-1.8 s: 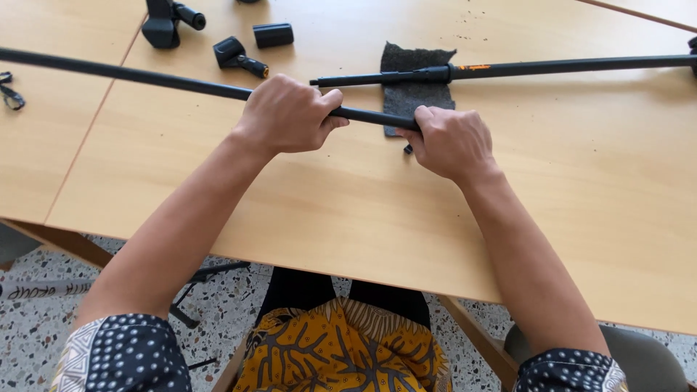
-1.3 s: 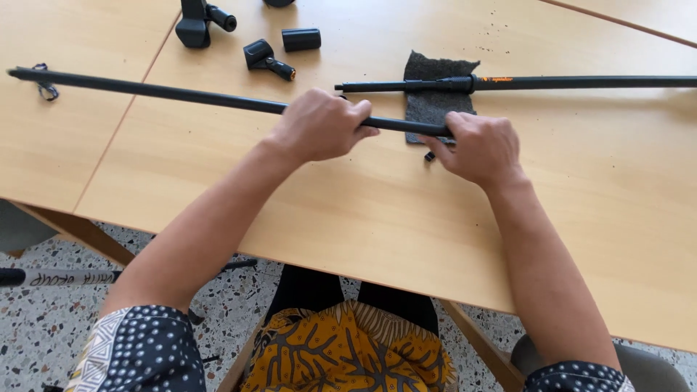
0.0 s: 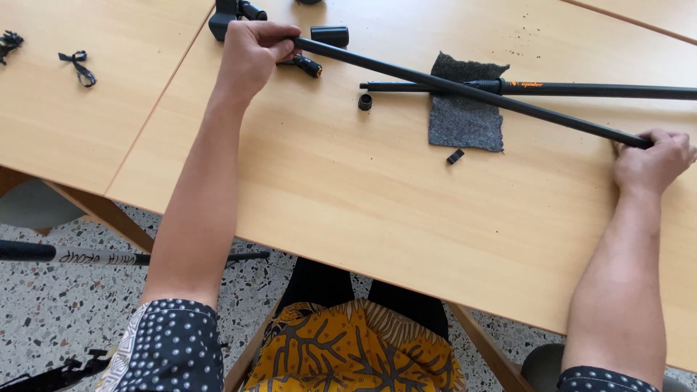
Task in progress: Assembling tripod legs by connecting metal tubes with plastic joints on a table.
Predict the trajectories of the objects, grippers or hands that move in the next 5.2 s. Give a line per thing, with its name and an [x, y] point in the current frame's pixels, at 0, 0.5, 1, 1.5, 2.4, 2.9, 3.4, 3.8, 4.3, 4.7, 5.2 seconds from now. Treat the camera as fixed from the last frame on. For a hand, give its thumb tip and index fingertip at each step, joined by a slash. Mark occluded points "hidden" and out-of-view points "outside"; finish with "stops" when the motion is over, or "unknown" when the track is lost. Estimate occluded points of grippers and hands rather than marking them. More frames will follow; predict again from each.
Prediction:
long black boom tube: [479, 96] [462, 117] [463, 119] [452, 111] [449, 110] [449, 110] [449, 110] [449, 110] [449, 110] [451, 113] [511, 104]
black microphone clip with brass thread: [298, 62] [298, 62] [298, 62] [298, 62] [337, 50] [337, 75] [216, 11] outside [298, 30] [273, 40] [273, 57]
left hand: [293, 44]/[301, 31] [261, 87]/[272, 86] [258, 93]/[269, 91] [286, 53]/[276, 33] [340, 57]/[327, 28] [332, 83]/[336, 74] [229, 15]/[223, 9] outside/[220, 4] [306, 41]/[299, 33] [277, 49]/[276, 41] [276, 66]/[283, 52]
right hand: [613, 133]/[634, 135] [604, 133]/[608, 128] [605, 142]/[595, 135] [593, 137]/[580, 128] [382, 105]/[394, 64] [361, 95]/[357, 85] [365, 98]/[365, 89] [370, 98]/[365, 94] [371, 99]/[366, 92] [366, 120]/[363, 106] [419, 105]/[415, 98]

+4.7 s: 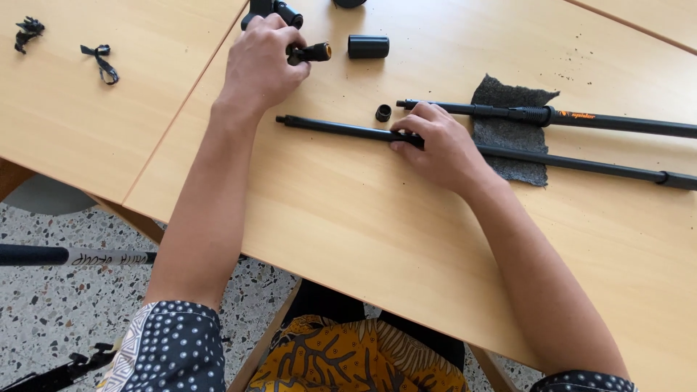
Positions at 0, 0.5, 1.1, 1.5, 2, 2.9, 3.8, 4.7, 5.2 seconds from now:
long black boom tube: [492, 151] [559, 147] [589, 137] [586, 135] [581, 135] [600, 129] [596, 140] [598, 137] [602, 135]
black microphone clip with brass thread: [303, 52] [301, 69] [282, 82] stops
small round black cap nut: [383, 112] [383, 112] [376, 65] [377, 71] [374, 74] [397, 65] [399, 68] [400, 73] [402, 78]
left hand: [306, 60]/[305, 51] [303, 77]/[311, 63] [372, 76]/[382, 51] [376, 84]/[382, 57] [378, 87]/[383, 68] [399, 79]/[393, 66] [394, 79]/[396, 70] [398, 83]/[397, 78] [401, 90]/[401, 80]
right hand: [395, 145]/[393, 130] [454, 135]/[450, 125] [472, 111]/[495, 121] [468, 111]/[491, 120] [467, 97]/[474, 101] [471, 102]/[482, 93] [468, 106]/[480, 97] [460, 105]/[472, 94] [463, 105]/[470, 98]

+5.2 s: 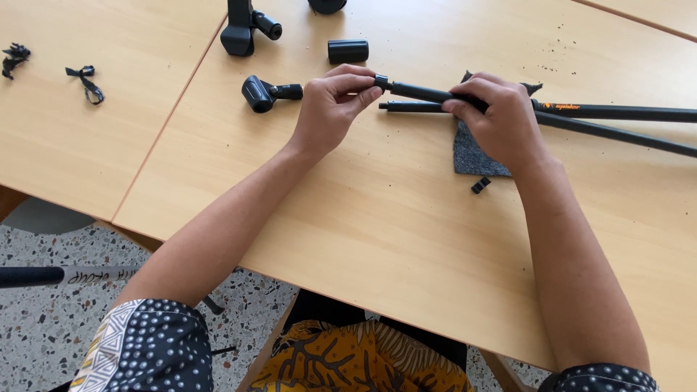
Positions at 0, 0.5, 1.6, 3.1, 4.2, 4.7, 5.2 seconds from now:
long black boom tube: [583, 127] [580, 129] [571, 125] [561, 126] [574, 131] [569, 129] [576, 139]
small round black cap nut: [381, 82] [380, 83] [368, 76] [366, 79] [367, 97] [365, 96] [362, 105]
tiny black cable clip: [480, 185] [480, 185] [391, 276] [410, 217] hidden hidden hidden
left hand: [380, 93]/[380, 84] [379, 91]/[379, 84] [369, 84]/[366, 76] [367, 84]/[365, 77] [379, 105]/[377, 91] [379, 108]/[378, 92] [382, 110]/[380, 113]
right hand: [445, 104]/[451, 97] [445, 104]/[443, 93] [392, 286]/[389, 288] [412, 233]/[409, 209] [445, 112]/[450, 102] [452, 113]/[453, 102] [449, 124]/[452, 106]

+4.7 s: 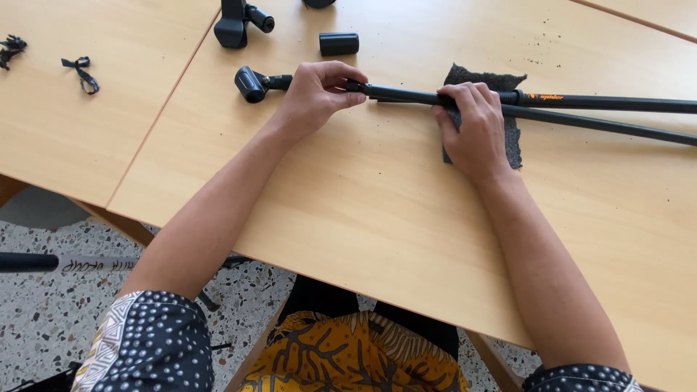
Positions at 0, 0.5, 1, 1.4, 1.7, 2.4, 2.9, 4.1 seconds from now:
long black boom tube: [550, 117] [557, 128] [553, 137] [550, 142] [553, 136] [559, 137] [573, 134] [565, 133]
black microphone clip with brass thread: [259, 84] [259, 84] [259, 84] [259, 84] [259, 84] [259, 84] [267, 85] [319, 82]
small round black cap nut: [354, 86] [352, 95] [349, 104] [348, 110] [349, 110] [389, 138] stops
left hand: [368, 99]/[367, 83] [371, 100]/[369, 104] [365, 99]/[363, 109] [358, 88]/[340, 117] [350, 97]/[345, 126] [374, 131]/[362, 105] [289, 101]/[282, 77] [334, 96]/[336, 76]
right hand: [440, 104]/[440, 93] [437, 115]/[439, 97] [433, 121]/[431, 108] [426, 126]/[426, 116] [432, 125]/[429, 116] [441, 124]/[440, 115] [450, 122]/[450, 112] [448, 122]/[449, 111]

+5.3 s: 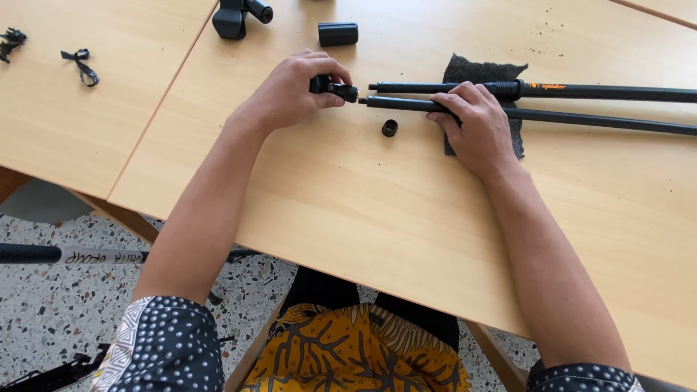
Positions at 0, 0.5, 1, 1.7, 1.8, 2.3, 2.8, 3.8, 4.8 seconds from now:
long black boom tube: [555, 118] [545, 116] [498, 98] [495, 104] [497, 105] [497, 98] [473, 97] [363, 60] [283, 62]
black microphone clip with brass thread: [331, 88] [331, 89] [281, 64] [264, 72] [266, 72] [252, 66] [225, 69] [100, 29] [68, 17]
left hand: [341, 105]/[349, 87] [339, 96]/[352, 87] [308, 69]/[297, 64] [287, 91]/[280, 80] [289, 90]/[283, 79] [282, 86]/[279, 72] [250, 83]/[249, 71] [175, 43]/[175, 21] [329, 83]/[335, 71]
right hand: [432, 111]/[435, 96] [419, 103]/[419, 88] [593, 76]/[614, 64] [674, 119]/outside [679, 125]/outside outside [694, 114]/[683, 116] [592, 81]/[588, 78] [480, 122]/[486, 101]

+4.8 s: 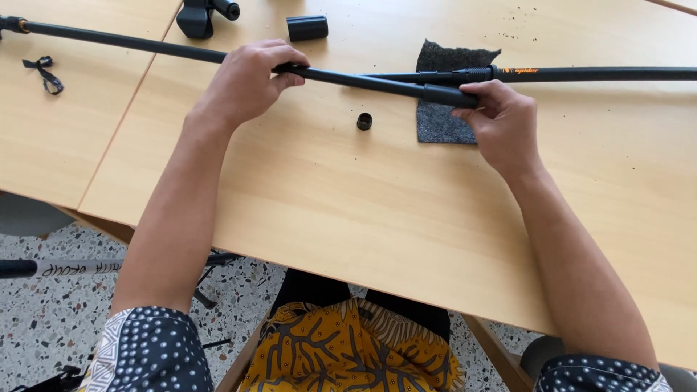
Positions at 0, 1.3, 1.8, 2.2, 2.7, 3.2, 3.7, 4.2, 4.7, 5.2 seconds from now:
long black boom tube: [251, 61] [282, 91] stops
black microphone clip with brass thread: [9, 24] [33, 36] stops
small round black cap nut: [364, 121] [364, 121] [355, 121] [361, 118] [360, 109] [338, 88] [333, 80] [333, 75] [336, 75] [339, 64]
left hand: [301, 79]/[306, 67] [340, 112]/[343, 99] [356, 135]/[362, 118] [360, 132]/[372, 108] [361, 125]/[369, 101] [341, 100]/[344, 81] [337, 90]/[339, 69] [343, 86]/[341, 69] [345, 88]/[347, 70] [353, 81]/[350, 58]
right hand: [457, 112]/[462, 91] [397, 139]/[406, 107] [408, 126]/[405, 109] [406, 129]/[406, 108] [407, 130]/[407, 110] [411, 128]/[413, 110] [418, 126]/[427, 105] [411, 120]/[421, 98] [407, 86]/[405, 71] [407, 76]/[405, 62]

